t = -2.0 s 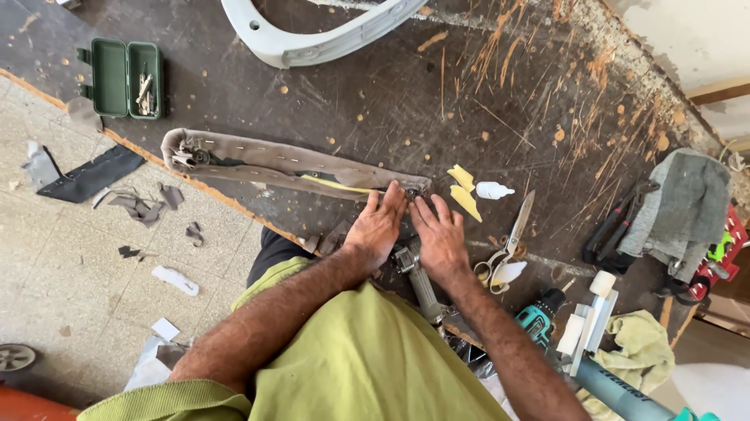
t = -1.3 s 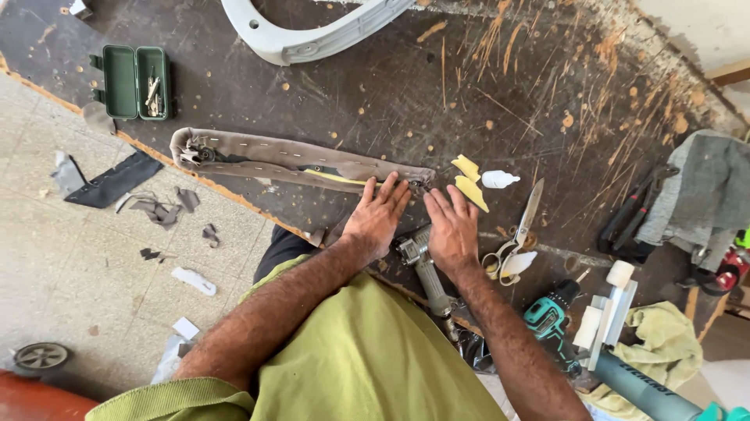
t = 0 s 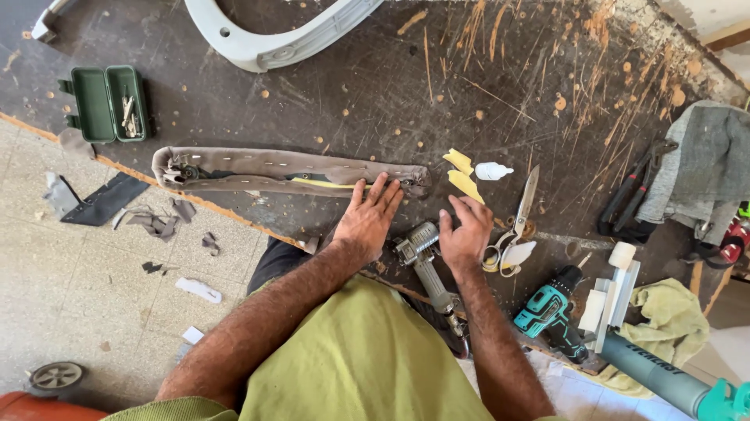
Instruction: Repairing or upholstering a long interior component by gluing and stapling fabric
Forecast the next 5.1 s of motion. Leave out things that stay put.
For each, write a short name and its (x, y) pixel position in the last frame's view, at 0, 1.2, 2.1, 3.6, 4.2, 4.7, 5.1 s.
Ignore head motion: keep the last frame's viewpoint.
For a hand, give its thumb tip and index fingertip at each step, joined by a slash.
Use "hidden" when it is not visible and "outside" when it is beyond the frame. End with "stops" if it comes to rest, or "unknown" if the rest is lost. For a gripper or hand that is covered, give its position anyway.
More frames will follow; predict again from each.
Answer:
large metal scissors: (516, 232) (518, 262) (348, 292) (458, 281) (501, 251) stops
left hand: (377, 236)/(401, 193) (369, 216)/(406, 191) (302, 229)/(342, 221) (302, 232)/(342, 221) (312, 239)/(321, 232) (327, 255)/(323, 250) (293, 255)/(291, 254)
right hand: (443, 212)/(449, 197) (491, 285)/(494, 286) (308, 303)/(341, 318) (428, 300)/(433, 306) (353, 261)/(355, 259) (447, 223)/(455, 224) (474, 167)/(487, 169)

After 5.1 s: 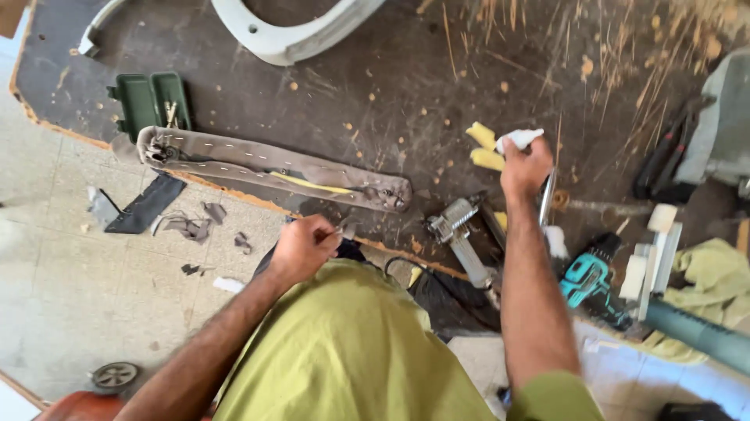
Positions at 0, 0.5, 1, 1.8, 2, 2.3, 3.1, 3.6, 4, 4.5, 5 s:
small white glue bottle: (519, 140) (411, 178) (390, 184) (396, 197) (405, 198) (408, 198) (393, 183) (405, 190) (413, 193) (402, 192) (413, 199)
small brown fabric strip: (342, 230) (324, 234) (318, 242) (320, 237) (320, 233) (319, 232) (320, 230) (324, 230) (327, 229) (329, 230) (333, 232)
left hand: (335, 237)/(334, 236) (317, 246)/(313, 239) (307, 260)/(305, 254) (310, 253)/(308, 247) (312, 252)/(309, 244) (313, 252)/(309, 244) (313, 250)/(309, 241) (319, 250)/(315, 242) stops
right hand: (504, 138)/(519, 138) (405, 192)/(412, 168) (384, 189)/(387, 175) (390, 200)/(395, 189) (397, 201)/(405, 190) (402, 200)/(410, 190) (387, 187)/(393, 176) (396, 193)/(407, 183) (402, 197)/(413, 188) (393, 196)/(403, 189) (404, 203)/(411, 194)

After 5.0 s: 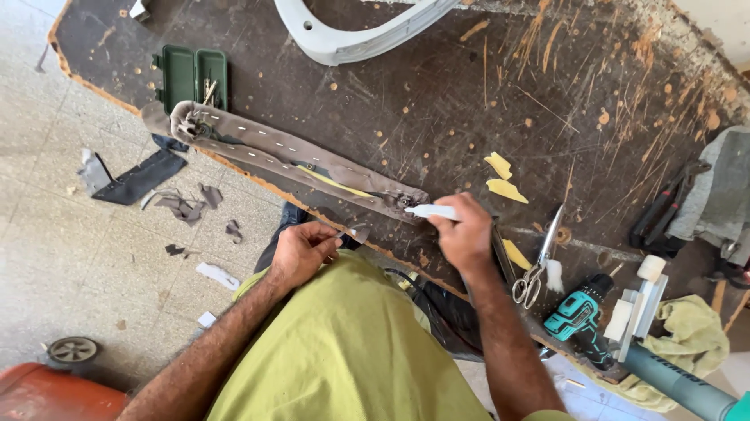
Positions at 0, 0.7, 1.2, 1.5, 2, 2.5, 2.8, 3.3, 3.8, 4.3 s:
small white glue bottle: (436, 212) (550, 210) (543, 213) stops
small brown fabric strip: (350, 232) (376, 226) (408, 231) (413, 233) (407, 213) (411, 190) stops
left hand: (338, 244)/(336, 237) (365, 234)/(361, 219) (400, 236)/(405, 225) (405, 234)/(414, 223) (400, 213)/(394, 200) (400, 193)/(393, 188) stops
right hand: (425, 214)/(434, 206) (537, 211)/(557, 200) (512, 230)/(533, 222) (414, 243)/(415, 237) (417, 220)/(417, 219) (419, 200)/(422, 202) (420, 201)/(422, 203) (409, 198)/(425, 194) (408, 202)/(421, 197) (413, 203)/(424, 193)

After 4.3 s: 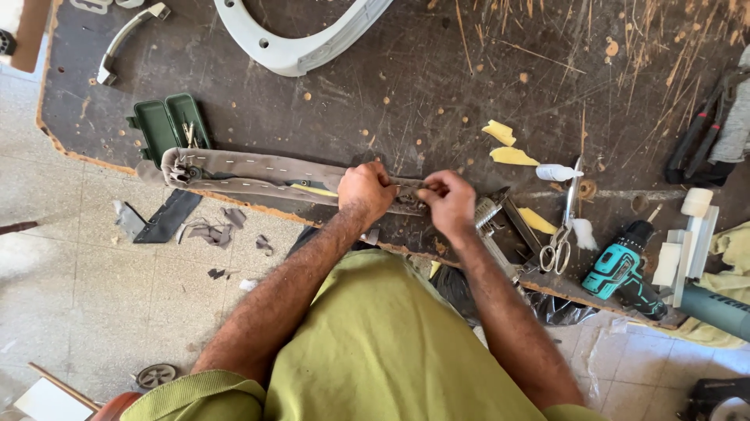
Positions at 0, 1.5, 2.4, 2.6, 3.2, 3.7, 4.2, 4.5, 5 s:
long brown fabric-covered panel: (295, 180) (295, 180) (295, 180) (295, 180) (295, 180) (288, 178) (314, 120) (324, 116) (329, 116)
large metal scissors: (566, 222) (566, 222) (566, 222) (566, 222) (567, 202) (618, 230) (409, 242) (399, 235) (397, 236)
small brown fabric strip: (407, 182) (389, 191) (396, 191) hidden hidden hidden hidden hidden hidden
left hand: (396, 189)/(388, 186) (350, 169)/(361, 165) (359, 231)/(389, 194) (361, 232)/(387, 194) (360, 237)/(381, 197) (354, 222)/(364, 165) (369, 193)/(369, 189) (370, 186)/(367, 185) (368, 182)/(366, 183)
right hand: (414, 194)/(423, 182) (419, 217)/(402, 199) (427, 201)/(403, 189) (420, 209)/(408, 179) (555, 203)/(590, 203) (607, 219)/(606, 213) (418, 261)/(423, 257) (403, 255)/(407, 251) (405, 255)/(410, 238)

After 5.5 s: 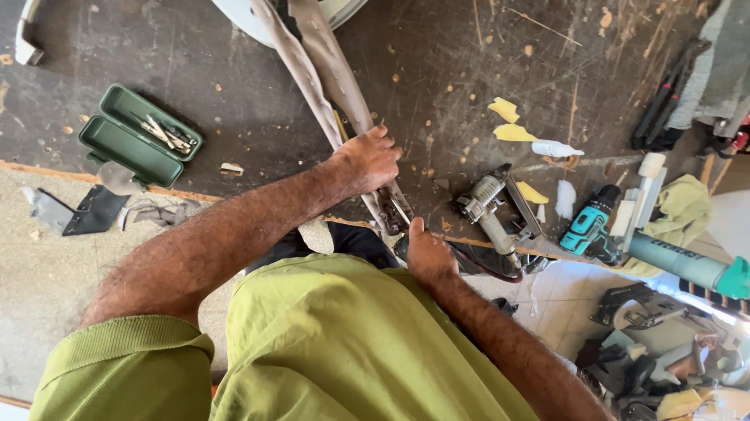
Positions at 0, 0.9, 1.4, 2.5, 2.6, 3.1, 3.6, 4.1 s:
long brown fabric-covered panel: (335, 99) (288, 122) (293, 124) (302, 130) (303, 130) (299, 134) (290, 170) (319, 202)
large metal scissors: (407, 219) (411, 231) (415, 231) (418, 233) (418, 235) (410, 237) (400, 249) (405, 283)
left hand: (386, 172)/(378, 173) (391, 201)/(375, 176) (389, 195)/(380, 171) (384, 190)/(382, 171) (384, 190)/(382, 172) (383, 190)/(380, 172) (392, 202)/(378, 177) (396, 216)/(383, 190)
right hand: (419, 243)/(420, 226) (420, 252)/(417, 247) (420, 254)/(417, 245) (416, 254)/(418, 248) (416, 253)/(416, 250) (418, 254)/(414, 247) (395, 252)/(407, 247) (381, 261)/(402, 240)

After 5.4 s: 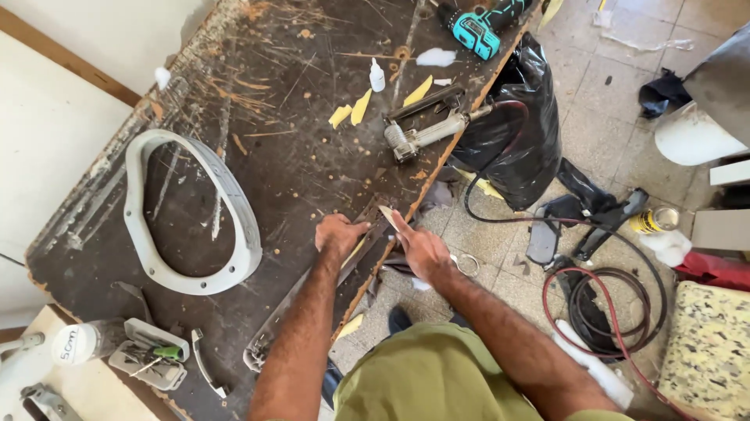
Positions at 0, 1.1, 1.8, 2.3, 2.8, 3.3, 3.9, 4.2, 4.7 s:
long brown fabric-covered panel: (319, 281) (316, 279) (326, 261) (325, 241) (323, 190) (314, 127) (294, 148) (290, 133) (263, 103)
large metal scissors: (410, 236) (403, 227) (432, 190) (432, 116) (428, 51) (432, 62) stops
grey plastic oval frame: (191, 213) (191, 213) (191, 213) (191, 213) (191, 213) (191, 213) (180, 216) (183, 214) (207, 198)
left hand: (368, 225)/(354, 226) (369, 223)/(351, 234) (375, 210)/(367, 210) (365, 196)/(356, 193) (345, 149)/(338, 156) (266, 86)/(266, 85) (236, 178)/(221, 188) (220, 192)/(217, 194) (258, 185)/(232, 170)
right hand: (398, 238)/(391, 214) (399, 229)/(387, 202) (428, 193)/(410, 178) (426, 109)/(435, 112) (418, 76)/(408, 69) (326, 123)/(306, 124) (287, 125)/(281, 131) (281, 110)/(276, 108) (284, 109)/(250, 81)

